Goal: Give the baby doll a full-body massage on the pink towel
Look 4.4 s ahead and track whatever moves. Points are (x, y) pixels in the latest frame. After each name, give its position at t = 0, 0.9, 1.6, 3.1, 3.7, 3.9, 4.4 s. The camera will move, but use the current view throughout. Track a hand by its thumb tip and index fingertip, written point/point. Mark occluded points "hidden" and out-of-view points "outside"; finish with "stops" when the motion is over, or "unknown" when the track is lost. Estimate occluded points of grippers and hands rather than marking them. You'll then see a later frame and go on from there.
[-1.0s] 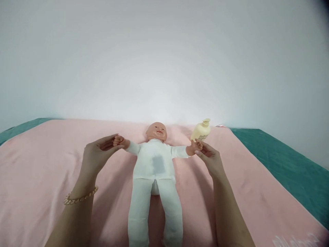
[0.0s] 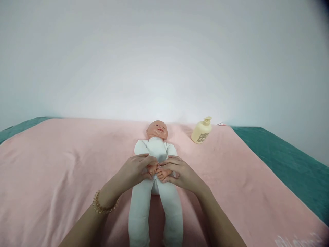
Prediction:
left hand: (152, 170)/(158, 165) (100, 165)/(100, 163) (104, 152)/(103, 151) (142, 158)/(144, 143) (108, 159)/(104, 156) (109, 161)/(105, 158) (106, 150)/(104, 146)
right hand: (160, 181)/(159, 172) (205, 169)/(199, 157) (203, 158)/(203, 147) (186, 158)/(188, 147) (204, 166)/(202, 162) (206, 167)/(204, 166) (206, 157)/(207, 149)

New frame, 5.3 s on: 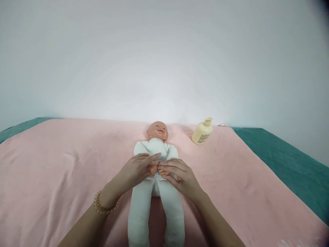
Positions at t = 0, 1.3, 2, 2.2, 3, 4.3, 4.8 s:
left hand: (153, 169)/(163, 154) (110, 148)/(104, 144) unknown
right hand: (164, 175)/(159, 169) (201, 153)/(202, 144) (205, 166)/(201, 159) (204, 166)/(200, 161) (188, 160)/(186, 149) (199, 158)/(202, 145) (205, 169)/(201, 156)

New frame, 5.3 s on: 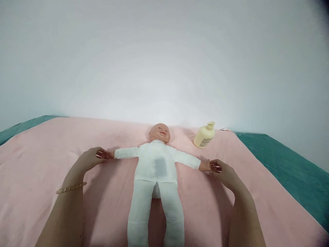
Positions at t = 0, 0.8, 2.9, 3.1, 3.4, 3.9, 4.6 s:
left hand: (107, 159)/(106, 155) (148, 165)/(151, 159) (106, 164)/(103, 162) (108, 157)/(104, 155) (119, 144)/(116, 136) (158, 171)/(163, 167) (156, 169)/(161, 164)
right hand: (207, 171)/(208, 165) (181, 169)/(180, 159) (205, 171)/(204, 165) (205, 166)/(204, 156) (196, 162)/(197, 151) (170, 180)/(166, 166) (173, 175)/(170, 162)

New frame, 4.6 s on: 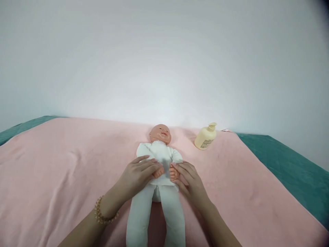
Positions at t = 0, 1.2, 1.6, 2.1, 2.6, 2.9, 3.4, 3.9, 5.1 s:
left hand: (156, 171)/(162, 167) (108, 164)/(102, 163) (111, 153)/(107, 149) (137, 160)/(137, 150) (155, 174)/(162, 167) (156, 174)/(164, 167) (156, 174)/(163, 169) (118, 150)/(115, 142) (111, 160)/(110, 147)
right hand: (174, 178)/(171, 164) (209, 172)/(206, 169) (208, 169)/(208, 161) (185, 173)/(185, 162) (171, 183)/(166, 173) (169, 182)/(164, 173) (169, 182)/(163, 172) (202, 159)/(204, 152) (218, 162)/(219, 160)

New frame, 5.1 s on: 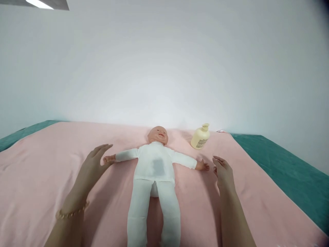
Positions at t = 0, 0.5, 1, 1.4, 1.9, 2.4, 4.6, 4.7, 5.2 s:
right hand: (211, 159)/(213, 157) (206, 159)/(204, 161) (206, 161)/(202, 165) (202, 161)/(199, 162) (202, 160)/(201, 156) (199, 152)/(197, 153) (203, 158)/(201, 156) (202, 158)/(201, 155) (202, 157)/(201, 159)

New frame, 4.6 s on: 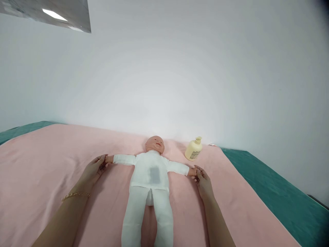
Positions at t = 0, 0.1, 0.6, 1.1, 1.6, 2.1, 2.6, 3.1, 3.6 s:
right hand: (195, 168)/(194, 167) (195, 169)/(194, 166) (195, 167)/(194, 170) (195, 168)/(196, 166) (196, 167)/(196, 168) (160, 140)/(160, 140) (151, 136)/(152, 135) (147, 138)/(148, 137) (167, 146)/(167, 145)

